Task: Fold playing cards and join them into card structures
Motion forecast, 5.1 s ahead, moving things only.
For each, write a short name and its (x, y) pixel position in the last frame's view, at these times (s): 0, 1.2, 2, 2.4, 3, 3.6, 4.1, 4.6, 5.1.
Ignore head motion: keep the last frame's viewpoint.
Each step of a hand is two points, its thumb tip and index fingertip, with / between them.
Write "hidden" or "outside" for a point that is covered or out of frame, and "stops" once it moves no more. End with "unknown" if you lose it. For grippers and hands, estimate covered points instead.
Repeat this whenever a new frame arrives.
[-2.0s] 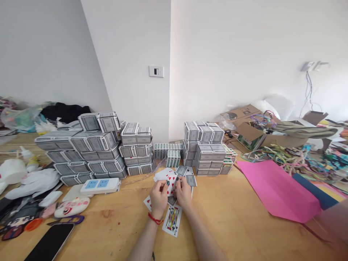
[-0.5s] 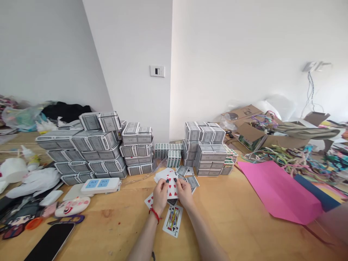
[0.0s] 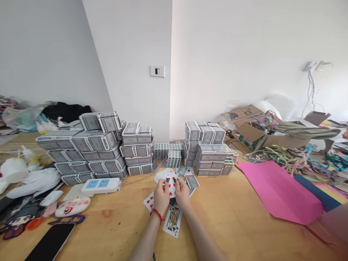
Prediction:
left hand: (168, 183)/(168, 187) (167, 182)/(168, 183) (166, 184)/(166, 179) (168, 184)/(169, 181) (168, 186)/(166, 187) (169, 184)/(168, 184) stops

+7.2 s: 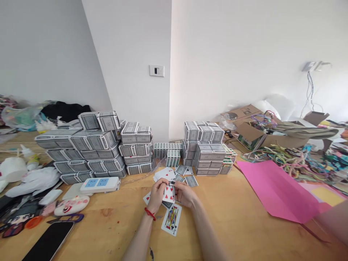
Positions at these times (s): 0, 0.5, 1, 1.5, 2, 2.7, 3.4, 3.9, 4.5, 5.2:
left hand: (166, 186)/(167, 187) (166, 182)/(167, 179) (165, 180)/(166, 179) (166, 182)/(168, 182) stops
right hand: (173, 185)/(174, 186) (175, 181)/(174, 183) (171, 182)/(171, 184) (170, 184)/(166, 187) (169, 185)/(167, 189) (168, 185)/(164, 188) (169, 183)/(168, 191) (169, 184)/(165, 186) (169, 184)/(166, 185) (171, 183)/(169, 182)

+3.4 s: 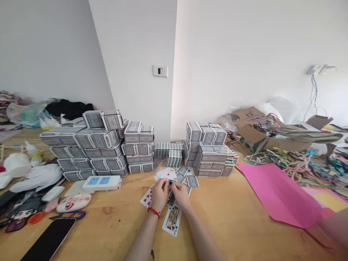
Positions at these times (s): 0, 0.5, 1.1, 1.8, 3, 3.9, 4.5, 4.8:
right hand: (171, 183)/(170, 191) (170, 184)/(166, 186) (170, 184)/(167, 185) (173, 183)/(170, 182) (175, 185)/(172, 186) (179, 179)/(176, 179) (175, 181)/(175, 177) (174, 182)/(173, 181)

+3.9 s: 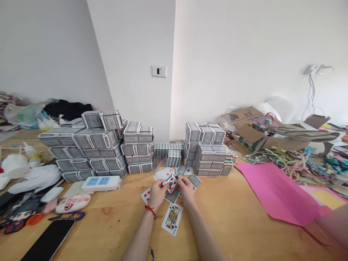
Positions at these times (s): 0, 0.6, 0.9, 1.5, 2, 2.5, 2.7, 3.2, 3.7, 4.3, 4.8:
left hand: (171, 185)/(169, 186) (164, 180)/(165, 178) (164, 181)/(164, 178) (166, 183)/(167, 180) (170, 185)/(170, 186) (166, 182)/(165, 188) (165, 181)/(165, 188) (169, 182)/(167, 189) (168, 181)/(169, 185) (168, 179)/(169, 184) (167, 179)/(165, 187)
right hand: (178, 178)/(176, 178) (175, 181)/(174, 177) (173, 182)/(173, 181) (171, 185)/(171, 186) (175, 180)/(176, 181) (173, 184)/(174, 182) (173, 184)/(175, 182) (172, 183)/(174, 185) (173, 180)/(174, 182) (172, 180)/(173, 182) (170, 180)/(170, 182)

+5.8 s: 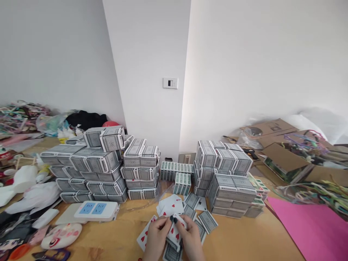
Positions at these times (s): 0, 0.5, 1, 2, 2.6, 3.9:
left hand: (173, 220)/(172, 230) (174, 222)/(177, 223) (173, 221)/(177, 222) (174, 225)/(176, 227) (175, 224)/(175, 225) (173, 220)/(173, 220)
right hand: (176, 221)/(175, 223) (179, 221)/(175, 223) (178, 222)/(178, 228) (182, 220)/(182, 221) (181, 225)/(182, 229) (177, 224)/(177, 226)

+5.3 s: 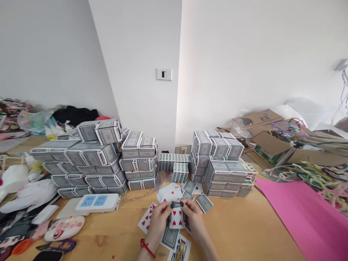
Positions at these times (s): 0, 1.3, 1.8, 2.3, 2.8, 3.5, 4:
red hearts playing card: (177, 215) (176, 214) (177, 214) (173, 213) (174, 212) (176, 214) (176, 207)
right hand: (182, 203)/(181, 207) (179, 204)/(176, 205) (180, 204)/(180, 207) (178, 209)/(178, 212) (180, 206)/(179, 209) (178, 206)/(175, 205) (183, 202)/(182, 202)

